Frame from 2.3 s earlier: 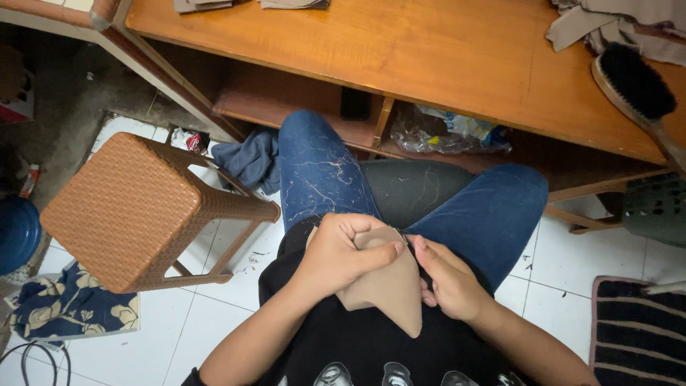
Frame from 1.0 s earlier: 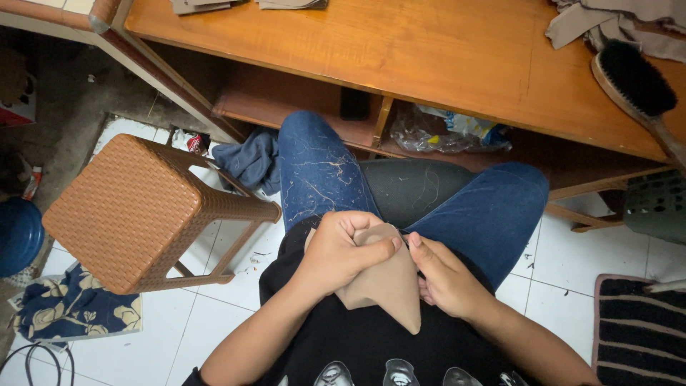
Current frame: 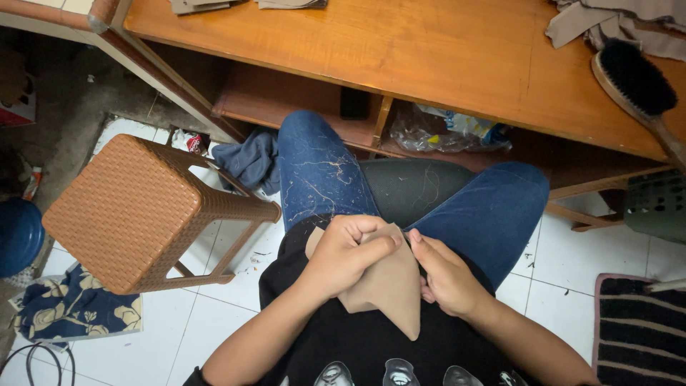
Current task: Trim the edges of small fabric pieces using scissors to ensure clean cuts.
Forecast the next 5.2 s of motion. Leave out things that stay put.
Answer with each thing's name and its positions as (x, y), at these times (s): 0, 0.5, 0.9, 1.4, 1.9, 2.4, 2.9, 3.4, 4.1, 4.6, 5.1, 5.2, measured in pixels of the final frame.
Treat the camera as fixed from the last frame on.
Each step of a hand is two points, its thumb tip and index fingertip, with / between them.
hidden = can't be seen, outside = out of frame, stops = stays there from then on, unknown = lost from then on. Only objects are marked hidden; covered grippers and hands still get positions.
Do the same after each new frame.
left hand: (396, 240)/(385, 258) (398, 238)/(393, 257) (395, 233)/(400, 253) (396, 232)/(396, 255) (396, 234)/(390, 258) (395, 234)/(394, 256) (395, 234)/(394, 256) (394, 236)/(389, 258) (395, 235)/(403, 248) stops
right hand: (412, 233)/(401, 272) (413, 233)/(402, 268) (413, 231)/(401, 265) (415, 231)/(405, 266) (413, 231)/(404, 266) (412, 232)/(404, 267) (412, 232)/(404, 269) (413, 231)/(404, 264) (414, 231)/(391, 257) (415, 231)/(395, 261) stops

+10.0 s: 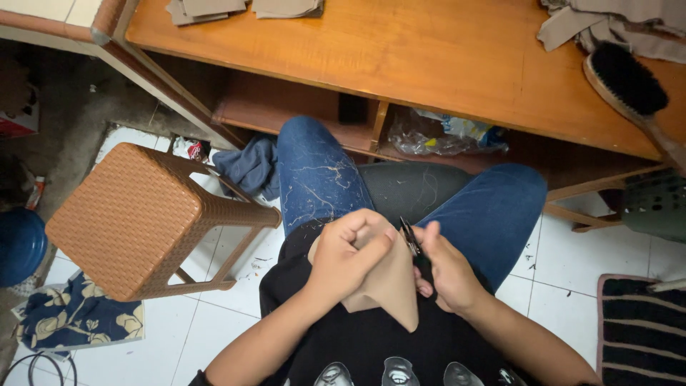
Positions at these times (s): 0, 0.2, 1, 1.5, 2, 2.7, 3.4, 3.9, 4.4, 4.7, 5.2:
beige rectangular fabric piece: (386, 276) (375, 257) (384, 224) (370, 166) (398, 97) (405, 67) (409, 70) (405, 54) (407, 60) (413, 62) (413, 65)
small black thread snips: (415, 247) (416, 245) (480, 211) (475, 214) (490, 144) (471, 157) (489, 52) (453, 137) (438, 141) (438, 149) (444, 137)
left hand: (392, 232)/(393, 233) (365, 212)/(371, 214) (367, 236)/(384, 222) (320, 160)/(362, 147) (369, 31)/(379, 22) (400, 43)/(389, 6) (383, 83)/(386, 58) (376, 123)/(363, 118) (419, 118)/(419, 124) (434, 122)/(432, 128) (436, 104)/(437, 100)
right hand: (430, 221)/(393, 251) (393, 263)/(396, 252) (454, 210)/(454, 218) (430, 225)/(465, 229) (453, 134)/(479, 154) (458, 141)/(465, 159) (471, 49)/(492, 45) (464, 121)/(445, 138) (447, 126)/(425, 144) (448, 129)/(429, 149) (450, 128)/(434, 151)

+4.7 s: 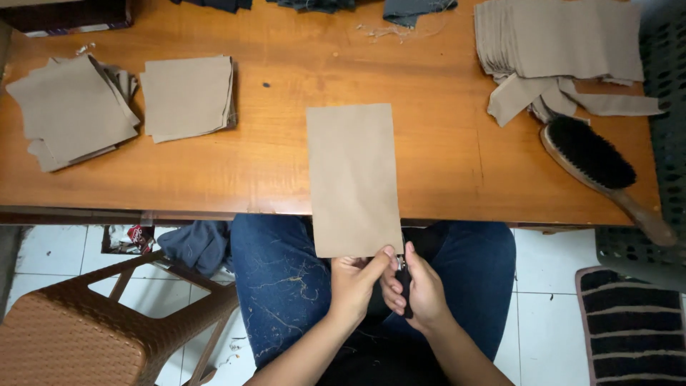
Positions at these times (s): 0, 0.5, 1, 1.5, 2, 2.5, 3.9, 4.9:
beige rectangular fabric piece: (354, 180) (354, 179) (358, 187) (359, 190) (360, 192) (360, 192) (365, 199) (369, 207)
small black thread snips: (402, 270) (405, 253) (407, 254) (406, 251) (407, 247) (408, 249) (411, 246) (415, 244)
left hand: (391, 249)/(391, 263) (390, 233)/(390, 218) (398, 243)/(402, 262) (398, 247)/(404, 265) (398, 250)/(403, 263) (399, 251)/(400, 256) (390, 252)/(400, 255) (393, 261)/(401, 263)

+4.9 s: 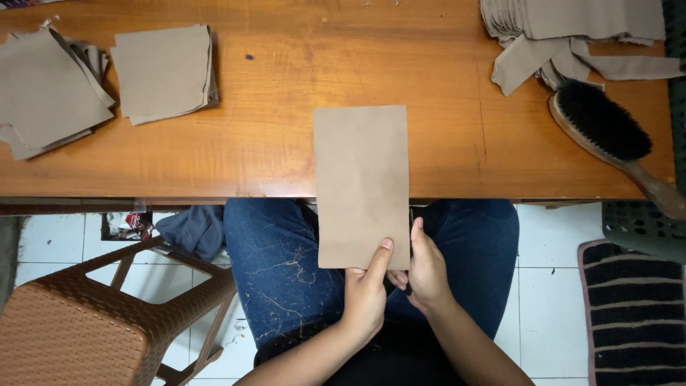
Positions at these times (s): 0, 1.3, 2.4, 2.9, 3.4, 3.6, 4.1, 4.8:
beige rectangular fabric piece: (362, 188) (362, 200) (362, 214) stops
left hand: (389, 243)/(397, 245) (383, 256)/(380, 238) (380, 272)/(372, 244) (381, 273)/(372, 246) (381, 274)/(373, 247) (381, 273)/(376, 248) (382, 273)/(375, 248) (377, 276)/(369, 250)
right hand: (418, 220)/(392, 246) (419, 219)/(388, 231) (421, 211)/(389, 209) (420, 209)/(387, 210) (421, 209)/(392, 211) (420, 211)/(391, 211) (421, 210)/(388, 211) (420, 206)/(401, 238)

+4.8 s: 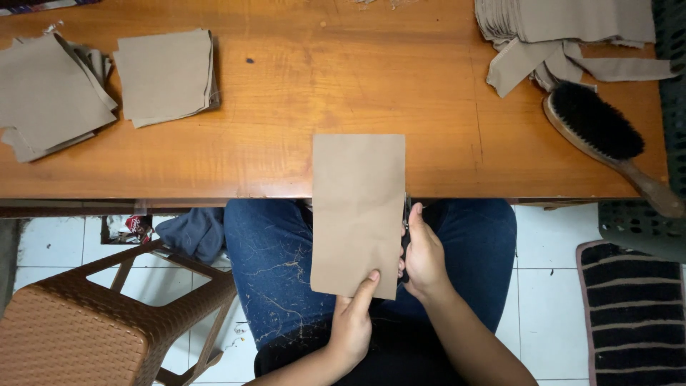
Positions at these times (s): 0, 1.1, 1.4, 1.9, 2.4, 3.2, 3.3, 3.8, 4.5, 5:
beige rectangular fabric piece: (358, 214) (375, 275) (379, 316) outside (367, 382) outside (361, 379) outside outside outside
small black thread snips: (406, 225) (448, 289) (458, 297) outside (451, 359) (442, 382) (464, 370) outside outside (480, 380)
left hand: (375, 275)/(368, 249) (353, 308)/(361, 306) (359, 334)/(360, 308) outside outside/(332, 370) (340, 380)/(350, 379) (338, 371)/outside outside outside outside
right hand: (418, 206)/(400, 237) (414, 289)/(413, 271) (415, 301)/(438, 307) outside (412, 361)/(416, 347) (395, 378)/(407, 368) (416, 361)/(435, 354) outside outside (415, 381)/outside

